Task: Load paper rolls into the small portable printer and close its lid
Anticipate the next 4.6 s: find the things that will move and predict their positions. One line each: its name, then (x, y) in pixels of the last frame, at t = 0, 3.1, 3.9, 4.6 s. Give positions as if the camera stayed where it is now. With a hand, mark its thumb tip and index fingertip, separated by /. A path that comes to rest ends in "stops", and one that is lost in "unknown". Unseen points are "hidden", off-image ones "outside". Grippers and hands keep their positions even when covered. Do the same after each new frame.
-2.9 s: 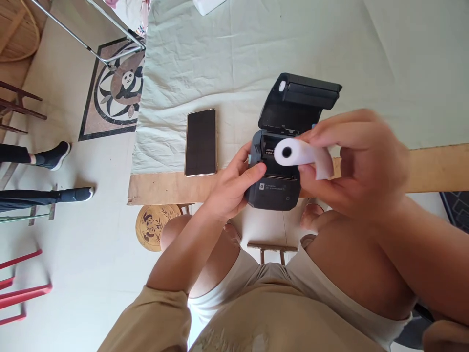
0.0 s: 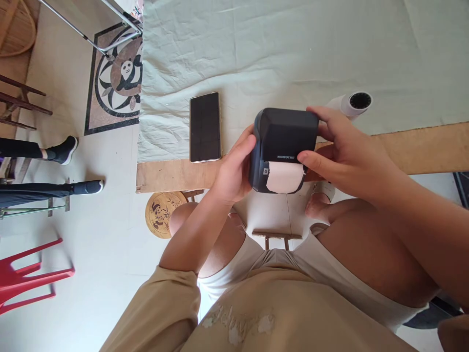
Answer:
white paper roll with wide core: (347, 108) (347, 108) (381, 85) (343, 113)
left hand: (267, 129)/(272, 132) (274, 132)/(279, 130) (277, 136)/(277, 134) (278, 132)/(278, 134)
right hand: (291, 160)/(293, 113) (339, 125)/(350, 87) (357, 104)/(375, 65) unknown

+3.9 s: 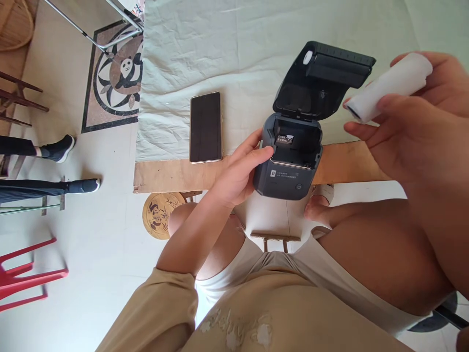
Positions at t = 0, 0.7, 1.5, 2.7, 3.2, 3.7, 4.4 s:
white paper roll with wide core: (388, 88) (351, 116) (294, 159) (290, 190) (289, 187) (293, 189) (287, 183)
left hand: (281, 138)/(280, 136) (282, 133)/(280, 136) (275, 138)/(271, 121) (285, 156)/(279, 139) (291, 159)/(281, 137) (280, 146)/(283, 134) (267, 123)/(277, 138)

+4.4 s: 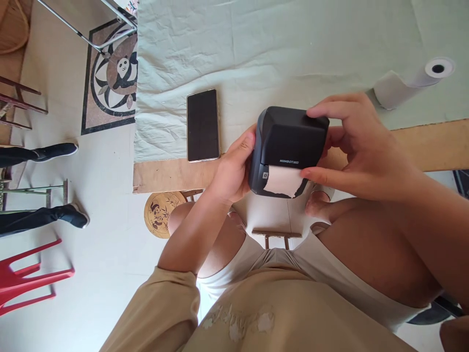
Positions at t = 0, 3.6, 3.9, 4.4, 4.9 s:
white paper roll with narrow core: (414, 83) (344, 121) (302, 125) (286, 142) (289, 154)
white paper roll with wide core: (284, 180) hidden hidden (347, 104) (347, 104)
left hand: (262, 120)/(274, 134) (275, 126)/(273, 119) (274, 129)/(271, 119) (265, 125)/(270, 120) (281, 172)/(271, 115)
right hand: (297, 170)/(297, 115) (311, 153)/(335, 84) (291, 131)/(286, 121) (299, 149)/(295, 166) (346, 115)/outside

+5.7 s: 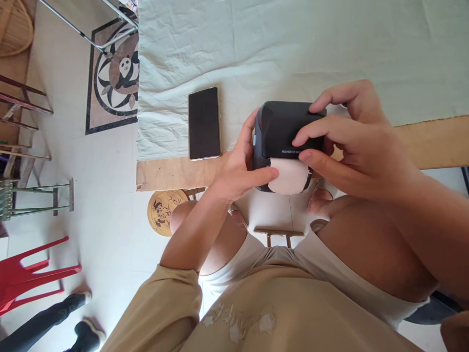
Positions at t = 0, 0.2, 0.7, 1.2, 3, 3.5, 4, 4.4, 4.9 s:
white paper roll with narrow core: (288, 174) (281, 181) (282, 182) (284, 177) hidden hidden hidden (436, 60) (436, 60)
left hand: (279, 175)/(267, 110) (269, 141)/(270, 120) (279, 152)/(282, 126) (270, 131)/(274, 129) (262, 123)/(270, 117) stops
right hand: (300, 155)/(286, 148) (288, 166)/(288, 111) (289, 166)/(284, 115) (295, 169)/(288, 121) unknown

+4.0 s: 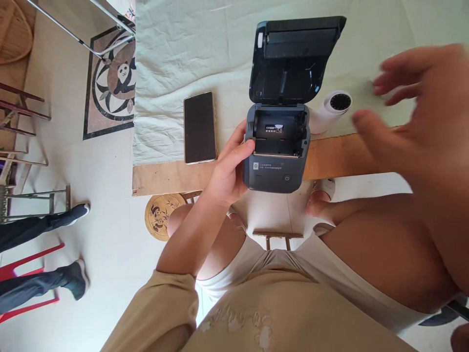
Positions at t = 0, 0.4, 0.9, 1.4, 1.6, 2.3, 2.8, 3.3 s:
white paper roll with wide core: (328, 110) (329, 107) (332, 117) (343, 114) (345, 105) (383, 74) (295, 125) (268, 148)
left hand: (257, 125)/(263, 121) (257, 125)/(264, 120) (255, 126)/(263, 120) (257, 126)/(265, 121) (255, 127)/(264, 122) (262, 126)/(265, 123) (267, 135)/(263, 121) (258, 134)/(259, 117)

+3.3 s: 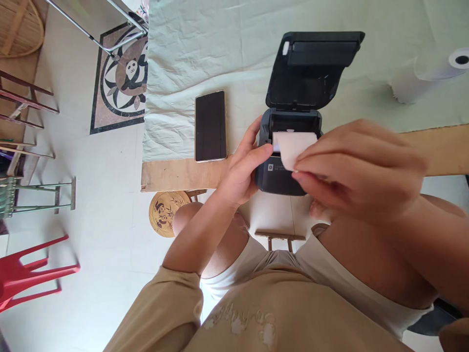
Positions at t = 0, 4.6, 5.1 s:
white paper roll with wide core: (293, 148) (300, 185) (305, 177)
left hand: (276, 133)/(272, 116) (276, 137)/(277, 145) (284, 129)/(284, 138)

